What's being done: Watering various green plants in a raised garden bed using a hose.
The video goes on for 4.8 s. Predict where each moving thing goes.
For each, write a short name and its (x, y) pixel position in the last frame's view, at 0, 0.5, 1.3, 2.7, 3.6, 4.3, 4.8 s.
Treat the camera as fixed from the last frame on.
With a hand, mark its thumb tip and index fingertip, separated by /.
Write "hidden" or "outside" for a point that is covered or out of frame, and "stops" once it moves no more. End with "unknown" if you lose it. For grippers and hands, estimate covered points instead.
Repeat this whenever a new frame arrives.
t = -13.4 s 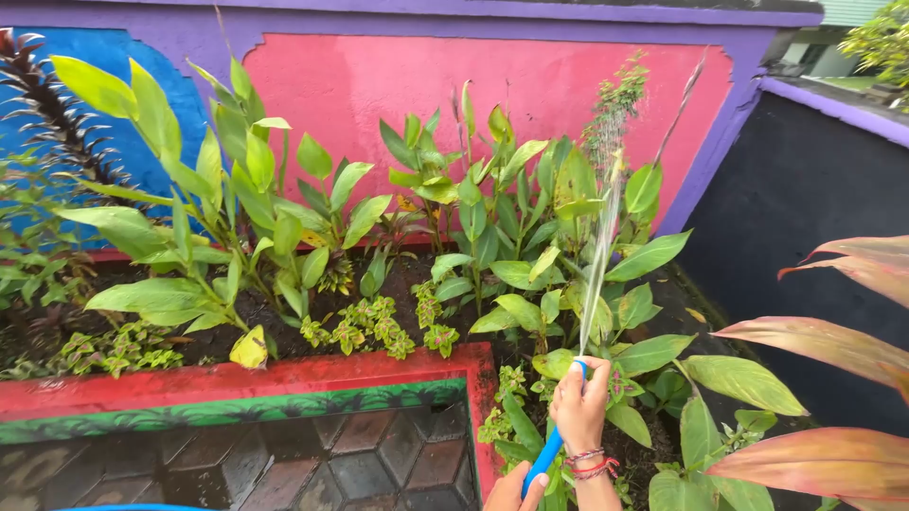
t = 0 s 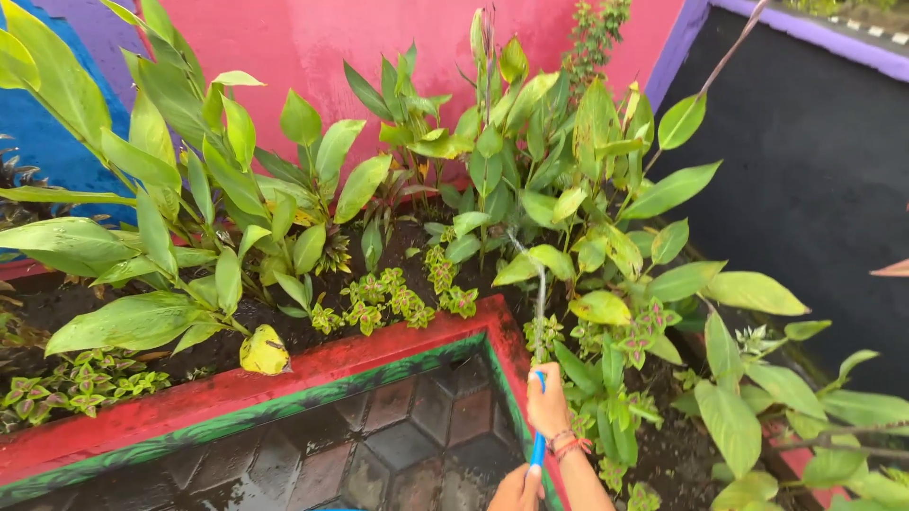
blue garden hose: (538, 449) (523, 451) (549, 470) (542, 477) (552, 475) outside outside
right hand: (535, 376)/(532, 374) (526, 379)/(525, 381) (542, 395)/(541, 403) (561, 392)/(558, 393) (574, 408)/(573, 409) (580, 445)/(577, 450) (659, 490)/(648, 482)

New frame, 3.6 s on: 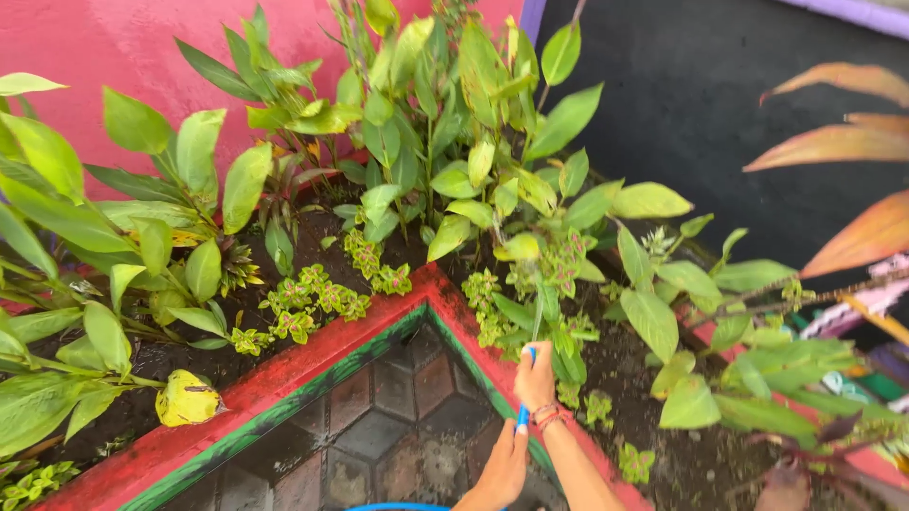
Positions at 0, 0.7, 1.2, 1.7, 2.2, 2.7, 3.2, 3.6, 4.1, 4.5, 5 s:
blue garden hose: (523, 416) (551, 461) (629, 480) (645, 472) (649, 472) (628, 455) (686, 503) outside outside (559, 426) (630, 422)
left hand: (525, 421)/(527, 447) (554, 463)/(561, 458) (633, 478)/(632, 466) (656, 474)/(663, 498) (655, 471)/(669, 490) (636, 457)/(643, 482) (693, 505)/outside outside outside (556, 426)/(566, 446) (634, 421)/(643, 443)
right hand: (528, 350)/(527, 351) (541, 381)/(539, 387) (614, 398)/(604, 394) (620, 402)/(611, 400) (624, 404)/(614, 402) (609, 386)/(601, 382) (728, 459)/(723, 455) outside (678, 456)/(673, 449) (558, 353)/(551, 347) (611, 356)/(603, 352)

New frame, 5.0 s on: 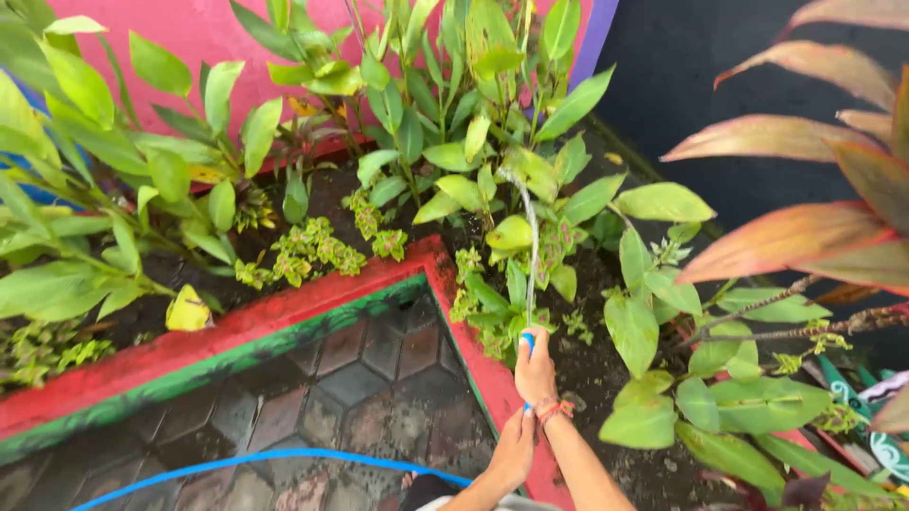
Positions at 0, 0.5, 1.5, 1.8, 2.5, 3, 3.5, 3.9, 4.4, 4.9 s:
blue garden hose: (527, 407) (532, 441) (495, 498) outside outside outside outside outside outside outside
left hand: (529, 407)/(534, 431) (535, 438)/(541, 468) (509, 484)/outside outside outside outside outside outside outside outside
right hand: (526, 341)/(523, 336) (535, 379)/(533, 377) (510, 405)/(506, 392) (550, 407)/(543, 395) (647, 460)/(639, 459) (638, 465)/(631, 459) (634, 478)/(629, 478) (636, 491)/(634, 491) outside (627, 490)/(622, 487)

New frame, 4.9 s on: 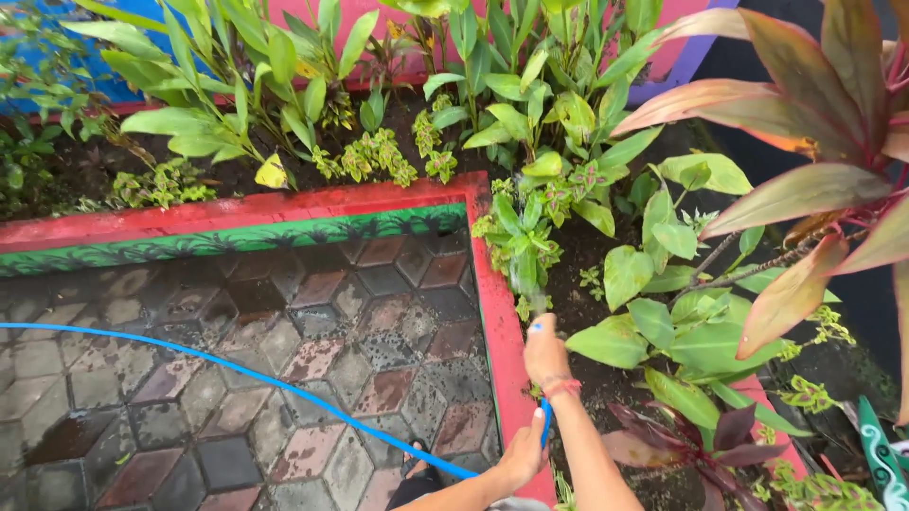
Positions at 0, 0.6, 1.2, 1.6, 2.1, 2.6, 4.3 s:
blue garden hose: (545, 422) (551, 411) (555, 402) (549, 406) (548, 388) (518, 366) (489, 385)
left hand: (538, 407)/(542, 461) (541, 392)/(547, 444) (549, 378)/(553, 428) (545, 382)/(547, 426) (541, 377)/(550, 377) (539, 355)/(593, 367) (492, 393)/(497, 411)
right hand: (540, 332)/(539, 333) (559, 314)/(558, 315) (563, 301)/(557, 291) (563, 315)/(560, 300) (570, 310)/(572, 291) (561, 287)/(563, 272) (495, 309)/(496, 306)

